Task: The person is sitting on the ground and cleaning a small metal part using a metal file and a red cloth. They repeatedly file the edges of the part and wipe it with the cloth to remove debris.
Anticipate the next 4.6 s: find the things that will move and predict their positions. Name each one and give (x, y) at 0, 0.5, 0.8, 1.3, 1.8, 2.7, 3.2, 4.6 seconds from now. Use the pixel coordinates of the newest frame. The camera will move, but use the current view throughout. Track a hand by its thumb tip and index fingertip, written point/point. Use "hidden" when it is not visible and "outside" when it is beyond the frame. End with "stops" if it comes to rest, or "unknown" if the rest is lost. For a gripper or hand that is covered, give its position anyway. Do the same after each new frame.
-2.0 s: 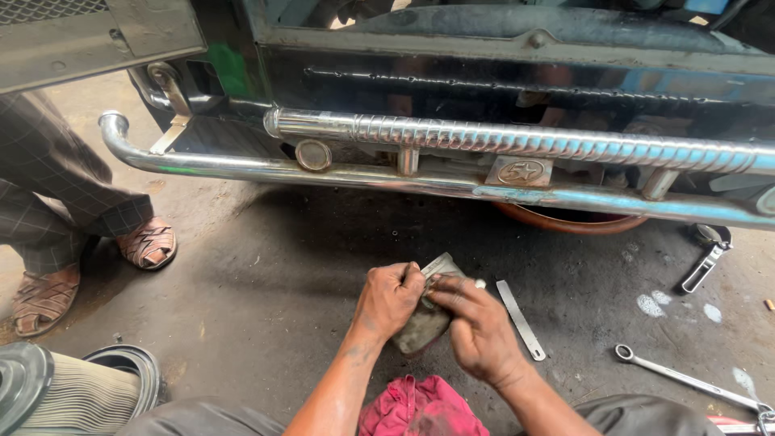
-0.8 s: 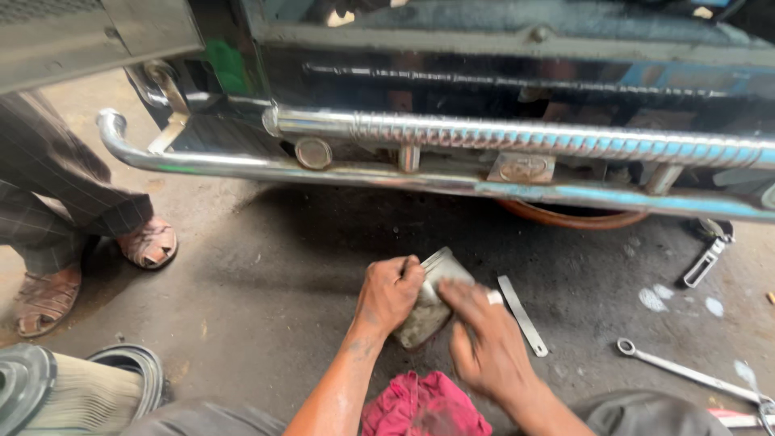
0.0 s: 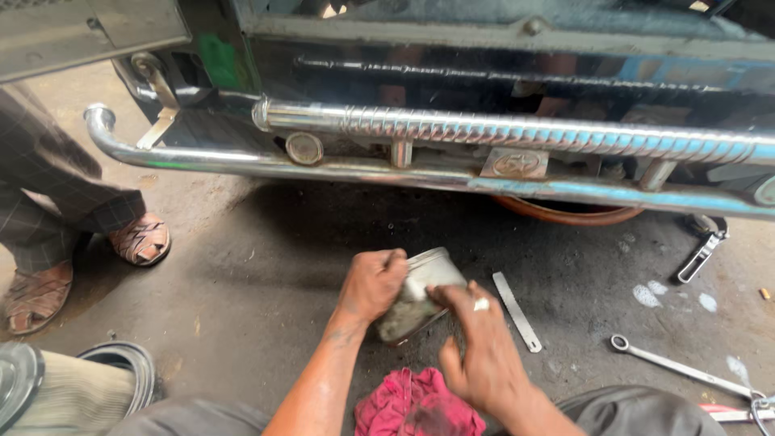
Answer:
small metal cover: (418, 296) (416, 296) (417, 293) (417, 296) (416, 299) (423, 295) (433, 298) (432, 300)
dark strip of sandpaper: hidden (449, 282) (437, 281) hidden hidden hidden (459, 259) (459, 260)
left hand: (403, 252)/(393, 275) (398, 250)/(389, 277) (396, 247)/(394, 271) (404, 249)/(401, 273) (406, 252)/(407, 273) (410, 254)/(407, 272) (420, 255)/(412, 278) (416, 254)/(412, 278)
right hand: (452, 338)/(441, 287) (446, 310)/(442, 282) (441, 360)/(431, 309) (431, 342)/(436, 287) (422, 333)/(436, 264) (442, 302)/(454, 253) (468, 264)/(459, 255) (461, 272)/(457, 254)

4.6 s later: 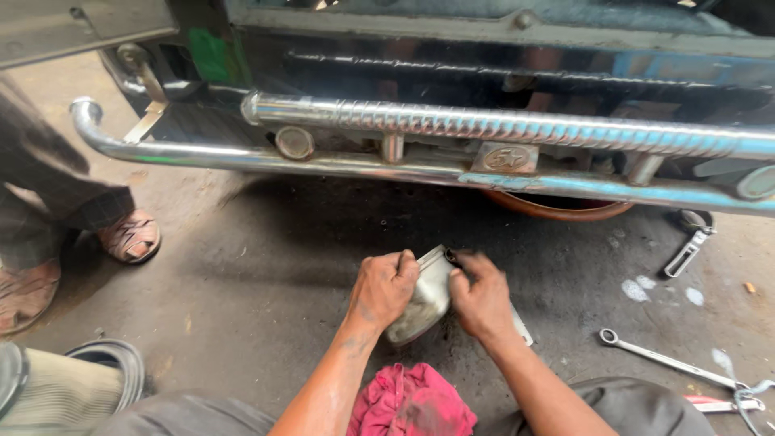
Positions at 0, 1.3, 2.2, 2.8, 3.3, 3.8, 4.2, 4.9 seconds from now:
small metal cover: (425, 297) (432, 295) (457, 304) (457, 306) (461, 306) (458, 300) (457, 304) (459, 306)
dark strip of sandpaper: (452, 257) hidden hidden hidden hidden hidden (488, 292) hidden
left hand: (409, 251)/(404, 275) (436, 242)/(421, 265) (468, 250)/(458, 268) (466, 249)/(454, 271) (472, 252)/(461, 266) (468, 249)/(459, 262) (468, 249)/(457, 266) (469, 250)/(462, 258)
right hand: (454, 268)/(450, 250) (438, 309)/(430, 290) (459, 347)/(477, 289) (455, 355)/(477, 297) (470, 318)/(488, 275) (466, 314)/(482, 280) (495, 300)/(482, 280) (470, 340)/(475, 289)

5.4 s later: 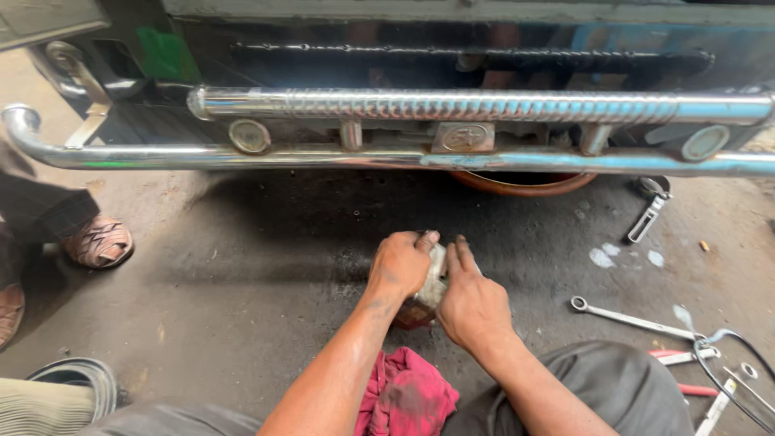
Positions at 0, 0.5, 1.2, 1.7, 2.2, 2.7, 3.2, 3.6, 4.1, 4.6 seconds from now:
left hand: (434, 234)/(426, 256) (432, 231)/(425, 249) (435, 235)/(429, 250) (436, 233)/(428, 246) (431, 233)/(425, 257) (433, 228)/(423, 251) (435, 227)/(424, 246) (431, 230)/(422, 244) (431, 238)/(424, 257) (411, 236)/(406, 247)
right hand: (455, 295)/(456, 251) (450, 311)/(447, 263) (464, 293)/(461, 254) (438, 317)/(439, 261) (441, 293)/(447, 243) (425, 341)/(434, 277) (427, 301)/(445, 245) (425, 347)/(441, 284) (441, 294)/(460, 250) (460, 352)/(460, 350)

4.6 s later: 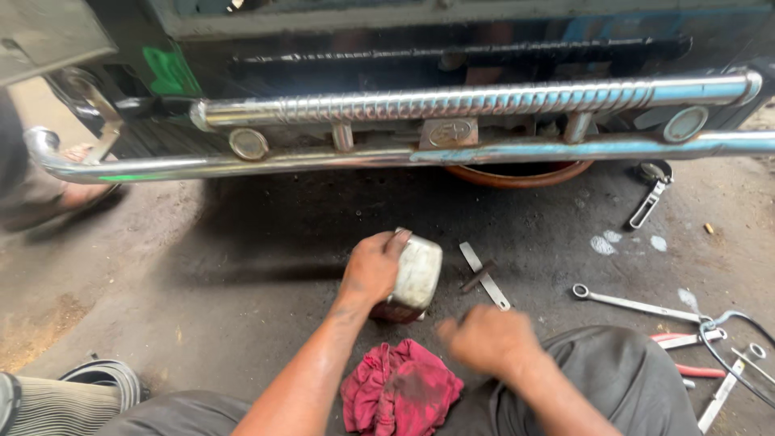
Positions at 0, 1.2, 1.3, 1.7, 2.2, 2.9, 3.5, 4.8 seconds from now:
small metal cover: (411, 279) (401, 270) (411, 270) (401, 281) (383, 297) (380, 302) (380, 281) (402, 285)
red cloth: (401, 388) (413, 308) (418, 313) (439, 353) (413, 304) (419, 326) (398, 343) (381, 381)
dark strip of sandpaper: (478, 277) (478, 277) (478, 277) (478, 277) (478, 277) (478, 277) (478, 277) (427, 271)
left hand: (405, 232)/(402, 243) (402, 238)/(403, 249) (403, 240)/(405, 247) (390, 243)/(391, 248) (382, 255)/(392, 260) (375, 274)/(380, 271) (367, 244)/(371, 246) (407, 235)/(404, 246)
right hand: (459, 342)/(460, 341) (418, 297)/(412, 264) (421, 318)/(415, 286) (471, 298)/(471, 306) (416, 256)/(415, 263) (419, 260)/(420, 254) (372, 360)/(372, 338) (423, 274)/(428, 267)

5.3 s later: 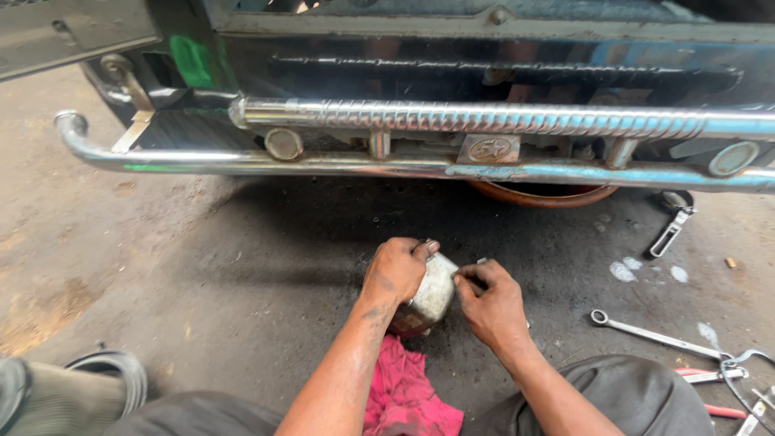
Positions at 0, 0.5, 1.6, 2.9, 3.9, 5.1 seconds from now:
right hand: (460, 277)/(461, 275) (458, 276)/(458, 272) (460, 280)/(457, 276) (442, 293)/(434, 292) (445, 284)/(437, 278) (440, 308)/(427, 307)

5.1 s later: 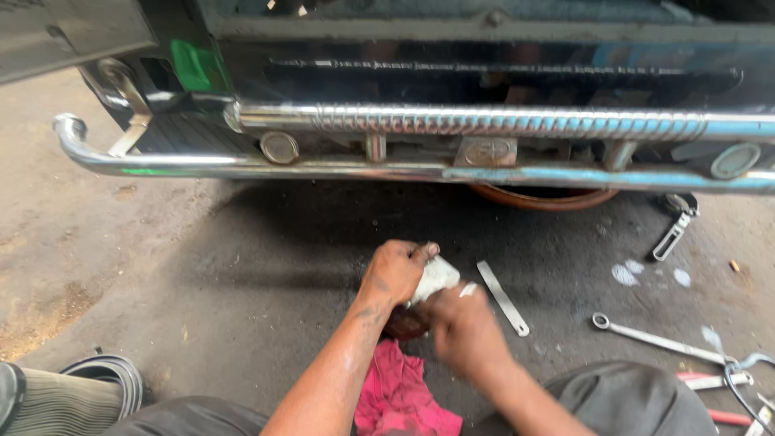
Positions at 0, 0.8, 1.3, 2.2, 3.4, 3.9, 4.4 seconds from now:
right hand: (440, 312)/(428, 311) (440, 288)/(431, 287) (433, 312)/(432, 313) (442, 277)/(442, 277) (448, 263)/(446, 260) (444, 265)/(441, 264) (434, 274)/(435, 275)

